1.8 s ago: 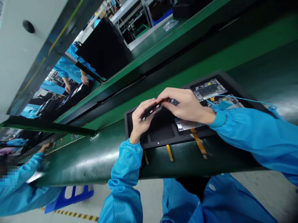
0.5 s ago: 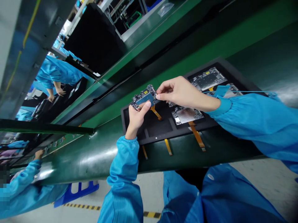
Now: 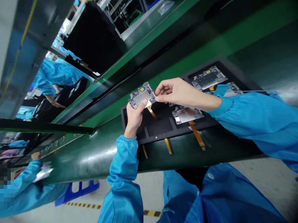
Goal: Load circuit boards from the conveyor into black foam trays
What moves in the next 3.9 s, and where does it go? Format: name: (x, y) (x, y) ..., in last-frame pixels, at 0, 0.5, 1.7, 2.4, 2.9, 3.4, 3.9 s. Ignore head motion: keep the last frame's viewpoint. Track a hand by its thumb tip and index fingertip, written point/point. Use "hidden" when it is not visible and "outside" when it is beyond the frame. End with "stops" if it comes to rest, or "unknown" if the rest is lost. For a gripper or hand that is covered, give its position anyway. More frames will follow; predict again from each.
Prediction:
circuit board with orange ribbon cable: (142, 97) (145, 98) (145, 96) (143, 95) (147, 95) (149, 107) (152, 107)
left hand: (148, 99)/(144, 96) (150, 101)/(145, 98) (147, 100)/(147, 102) (144, 98)/(144, 102) (146, 96)/(146, 98) (152, 107)/(145, 108) (150, 116)/(144, 104)
right hand: (150, 102)/(156, 97) (147, 102)/(158, 101) (145, 99)/(158, 97) (146, 100)/(156, 96) (151, 96)/(159, 99) (152, 81)/(161, 85) (151, 88)/(160, 90)

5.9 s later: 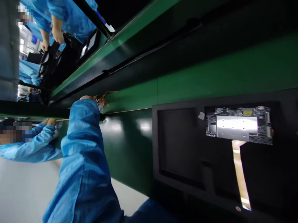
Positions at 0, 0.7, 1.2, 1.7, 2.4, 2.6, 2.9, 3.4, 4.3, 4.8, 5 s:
circuit board with orange ribbon cable: hidden (101, 106) (119, 100) hidden hidden hidden hidden hidden hidden hidden hidden

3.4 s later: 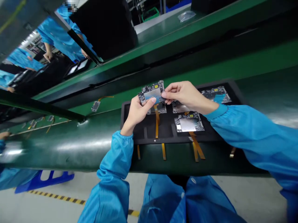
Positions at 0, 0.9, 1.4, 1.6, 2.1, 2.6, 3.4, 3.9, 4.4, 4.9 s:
circuit board with orange ribbon cable: (152, 94) (152, 91) (153, 92) (154, 93) (155, 94) (150, 92) (158, 124) (160, 125) stops
circuit board with orange ribbon cable: (95, 106) (95, 106) (95, 106) (95, 106) (95, 106) (95, 106) (95, 106) (95, 106) (108, 102) (115, 99)
left hand: (158, 97)/(154, 95) (155, 96)/(152, 92) (156, 98)/(153, 93) (157, 99)/(155, 95) (158, 99)/(156, 95) (154, 98)/(147, 93) (160, 133)/(154, 114) (156, 130)/(157, 119) (126, 104)/(124, 102) (121, 103)/(114, 100)
right hand: (155, 97)/(163, 96) (160, 95)/(165, 94) (159, 97)/(167, 96) (159, 96)/(169, 96) (158, 97)/(170, 97) (165, 92)/(164, 90) (159, 85)/(166, 90) (159, 86)/(166, 90) (161, 86)/(167, 89) (163, 82)/(169, 87)

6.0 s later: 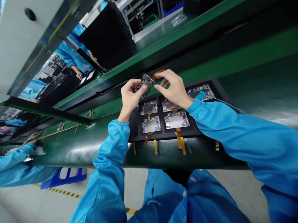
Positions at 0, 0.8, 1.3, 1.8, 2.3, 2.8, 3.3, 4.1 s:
circuit board with orange ribbon cable: (145, 85) (147, 85) (148, 85) (149, 85) (127, 113) (132, 114) (134, 112) (129, 113)
left hand: (149, 85)/(142, 83) (148, 90)/(147, 90) (150, 90)/(149, 94) (150, 89)/(147, 92) (130, 114)/(126, 118) (127, 119)/(123, 113) (131, 117)/(134, 115) (155, 111)/(156, 109)
right hand: (153, 87)/(152, 78) (148, 87)/(158, 87) (148, 87)/(159, 88) (149, 90)/(160, 88) (151, 89)/(158, 89) (154, 88)/(159, 88) (157, 79)/(162, 80) (177, 106)/(177, 105)

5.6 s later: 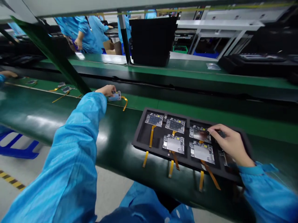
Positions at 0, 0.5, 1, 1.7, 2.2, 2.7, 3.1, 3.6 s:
circuit board with orange ribbon cable: (115, 96) (166, 93) (202, 108) (203, 108) (202, 109) (203, 110) (201, 112) (203, 112)
left hand: (115, 98)/(114, 92) (160, 91)/(156, 86) (190, 104)/(181, 102) (192, 111)/(180, 111) (193, 111)/(180, 115) (196, 112)/(180, 116) (193, 113)/(181, 117) (195, 115)/(181, 117)
right hand: (206, 129)/(208, 132) (203, 120)/(201, 119) (194, 108)/(192, 105) (196, 111)/(194, 112) (192, 109)/(196, 113) (192, 108)/(195, 113) (191, 109)/(198, 115) (192, 110)/(196, 115)

